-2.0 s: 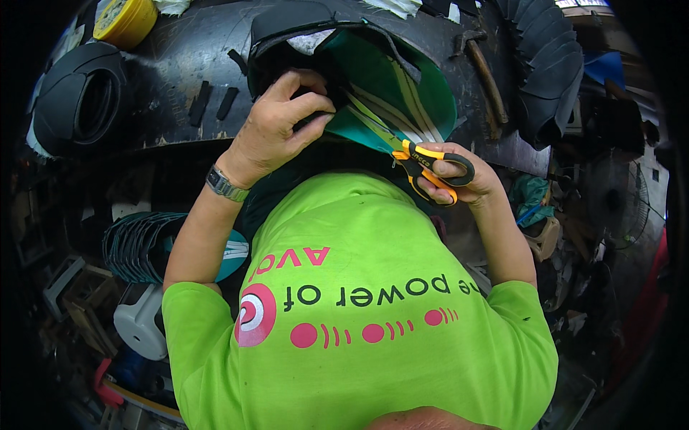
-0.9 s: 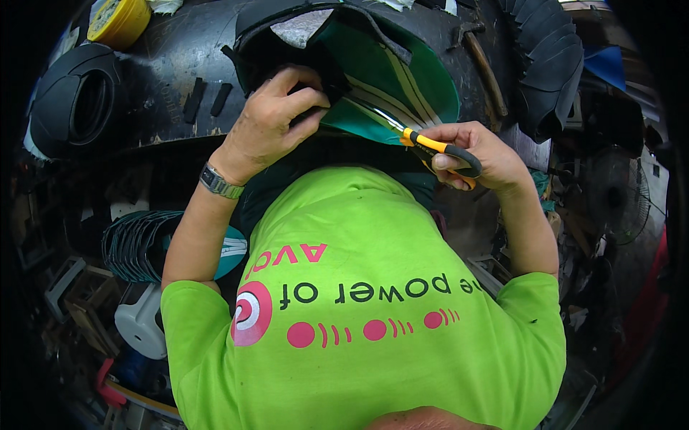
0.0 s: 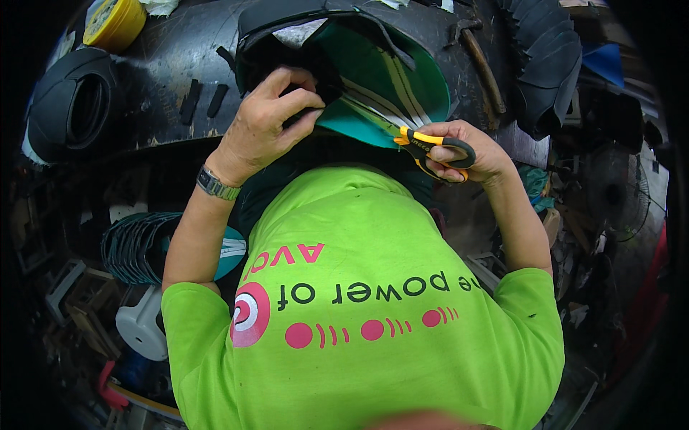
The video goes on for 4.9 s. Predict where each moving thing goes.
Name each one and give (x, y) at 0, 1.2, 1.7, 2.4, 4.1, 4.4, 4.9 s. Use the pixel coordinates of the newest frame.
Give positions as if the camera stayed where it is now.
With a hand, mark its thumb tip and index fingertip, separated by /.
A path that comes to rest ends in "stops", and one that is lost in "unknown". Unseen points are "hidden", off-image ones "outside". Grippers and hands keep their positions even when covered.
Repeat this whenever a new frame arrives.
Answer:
yellow and black scissors: (407, 137) (489, 47) stops
black shoe upper with teal lining: (344, 67) (359, 84) (359, 84) (359, 84) (333, 59) stops
white cloth with black patch: hidden outside outside (456, 52) (344, 104) stops
left hand: (312, 113)/(316, 101) outside outside (324, 52)/outside (301, 91)/(310, 76) (301, 94)/(309, 83) (301, 100)/(308, 90)
right hand: (427, 153)/(404, 140) outside outside (476, 70)/(490, 40) (388, 77)/(376, 60) (388, 77)/(379, 62) (384, 73)/(373, 61)

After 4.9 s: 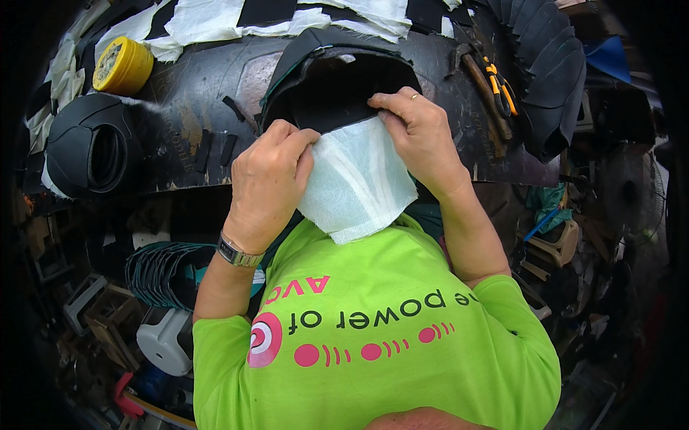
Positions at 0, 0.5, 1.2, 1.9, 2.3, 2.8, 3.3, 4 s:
black shoe upper with teal lining: (340, 91) (340, 95) (334, 90) (207, 175) (281, 97) (302, 100) (302, 105) (306, 106)
white cloth with black patch: (350, 150) (353, 154) (368, 167) (331, 176) (309, 182) (316, 186) (308, 182) (311, 182)
left hand: (305, 147)/(311, 136) (306, 148)/(310, 138) (359, 131)/(358, 118) (160, 160)/(190, 106) (298, 116)/(298, 77) (324, 155)/(321, 135) (333, 184)/(324, 151) (339, 198)/(335, 148)
right hand: (385, 113)/(373, 101) (388, 115)/(373, 93) (412, 117)/(442, 72) (260, 270)/(209, 230) (347, 142)/(352, 70) (382, 151)/(356, 118) (362, 123)/(362, 107) (383, 170)/(356, 162)

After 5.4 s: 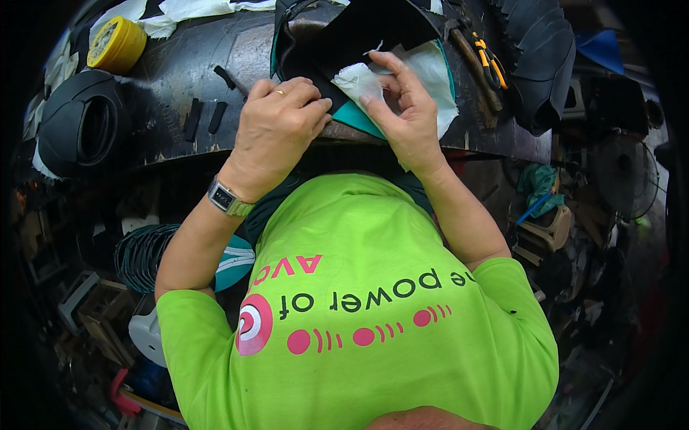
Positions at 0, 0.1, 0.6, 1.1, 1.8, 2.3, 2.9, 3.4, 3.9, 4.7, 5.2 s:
wooden-handled hammer: (474, 64) (474, 64) (474, 64) (474, 64) (474, 64) (474, 64) (474, 64) (474, 64) (474, 64) (468, 55) (366, 96)
black shoe upper with teal lining: (350, 54) (349, 54) (354, 54) (352, 54) (352, 54) (348, 48) (341, 49) (338, 55) (328, 62) (351, 62) (346, 44)
white cloth with black patch: (415, 75) (417, 73) (413, 74) (412, 81) (411, 89) (382, 112) (364, 128) (361, 131) (378, 98) (366, 111) (389, 103)
left hand: (322, 117)/(324, 103) (320, 117)/(321, 107) (312, 83)/(307, 76) (308, 75)/(302, 67) (326, 78)/(315, 68) (320, 99)/(319, 70) (294, 98)/(296, 84) (283, 107)/(290, 95) (270, 105)/(282, 80) (326, 2)/outside (292, 22)/outside
right hand: (363, 101)/(371, 59) (354, 105)/(360, 74) (358, 100)/(354, 86) (349, 116)/(340, 107) (327, 145)/(323, 120) (349, 88)/(341, 68) (330, 88)/(324, 80) (335, 109)/(327, 99) (323, 162)/(306, 111) (456, 47)/(462, 35) (344, 119)/(332, 71)

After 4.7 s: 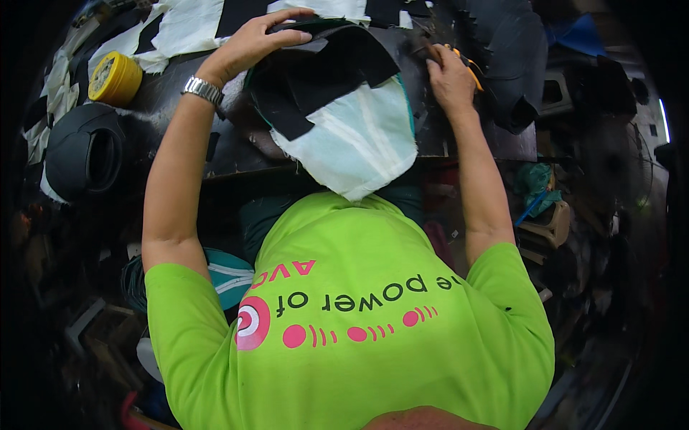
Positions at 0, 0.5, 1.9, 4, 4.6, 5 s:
wooden-handled hammer: (441, 64) (341, 117) (317, 92) (350, 128) (311, 102) (299, 96)
black shoe upper with teal lining: (328, 86) (317, 71) (283, 104) (305, 102) (305, 97) (306, 90)
white cloth with black patch: (347, 131) (355, 122) (319, 157) (312, 170) (317, 171) (321, 170)
left hand: (299, 32)/(302, 11) (270, 55)/(282, 29) (266, 37)/(275, 35) (295, 24)/(299, 39) (291, 33)/(296, 41) (285, 34)/(293, 33)
right hand: (428, 58)/(434, 46) (323, 141)/(307, 98) (312, 104)/(310, 80) (347, 143)/(343, 113) (310, 124)/(309, 100) (299, 114)/(301, 93)

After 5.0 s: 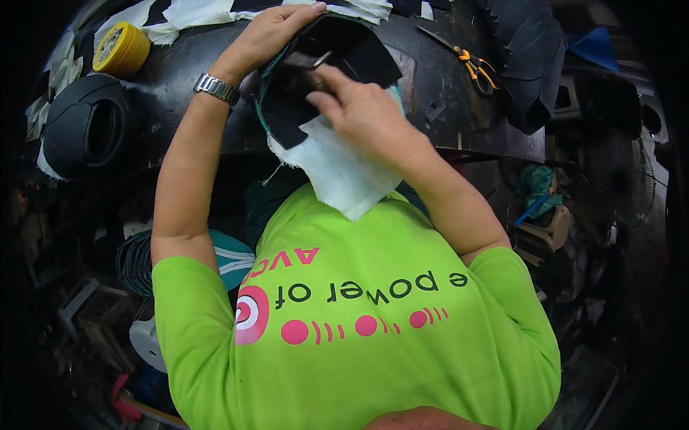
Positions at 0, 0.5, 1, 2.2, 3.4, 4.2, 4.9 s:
wooden-handled hammer: (317, 75) (464, 75) (462, 95) stops
black shoe upper with teal lining: (323, 70) (321, 63) (318, 52) (82, 131) (90, 123) stops
white cloth with black patch: (336, 153) hidden hidden (40, 177) (51, 169) stops
black shoe upper with teal lining: hidden hidden hidden hidden hidden (549, 101) (585, 137)
left hand: (306, 13)/(313, 13) (335, 64)/(360, 7) (337, 136)/(342, 121) (59, 152)/(58, 149) (248, 149)/(242, 138) (251, 178)/(241, 193) (282, 167)/(281, 152)
right hand: (316, 93)/(318, 72) (457, 85)/(468, 70) (408, 112)/(418, 76) (146, 138)/(102, 137) (294, 164)/(244, 148) (469, 100)/(483, 84) (589, 168)/(598, 158)

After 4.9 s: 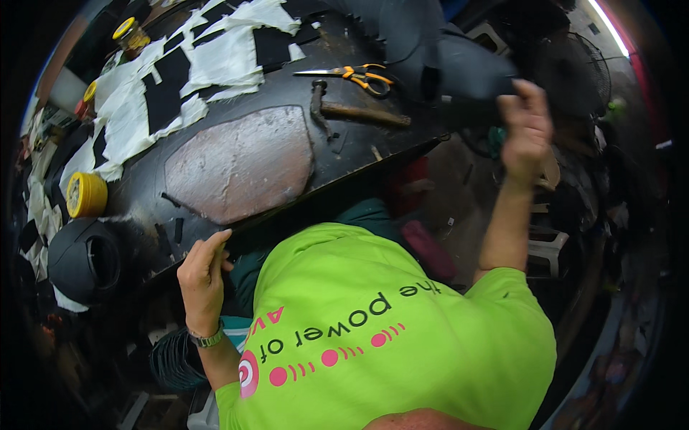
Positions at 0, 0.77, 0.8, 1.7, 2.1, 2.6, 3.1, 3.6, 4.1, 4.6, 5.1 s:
yellow and black scissors: (347, 72) (347, 72) (347, 72) (347, 72) (353, 69) (337, 107) (361, 177) (361, 177) (361, 188) (348, 195) (347, 185)
black shoe upper with teal lining: (474, 73) (240, 144) (241, 144) (232, 167) (243, 175) (263, 183) (264, 191) (261, 189) (261, 188) (261, 188) (248, 181)
left hand: (233, 249)/(227, 238) (227, 188)/(178, 166) (229, 190)/(172, 167) (243, 224)/(238, 206) (227, 232)/(229, 224) (273, 184)/(286, 154) (289, 169)/(290, 162) (282, 173)/(278, 166) (287, 168)/(281, 166) (287, 165)/(283, 165) (293, 232)/(303, 199)
right hand: (504, 99)/(510, 81) (255, 194)/(232, 158) (259, 201)/(235, 167) (297, 149)/(297, 144) (377, 79)/(368, 64) (362, 137)/(349, 102) (394, 200)/(375, 172) (392, 197)/(371, 169) (391, 217)/(374, 180) (374, 219)/(359, 192) (365, 214)/(357, 187)

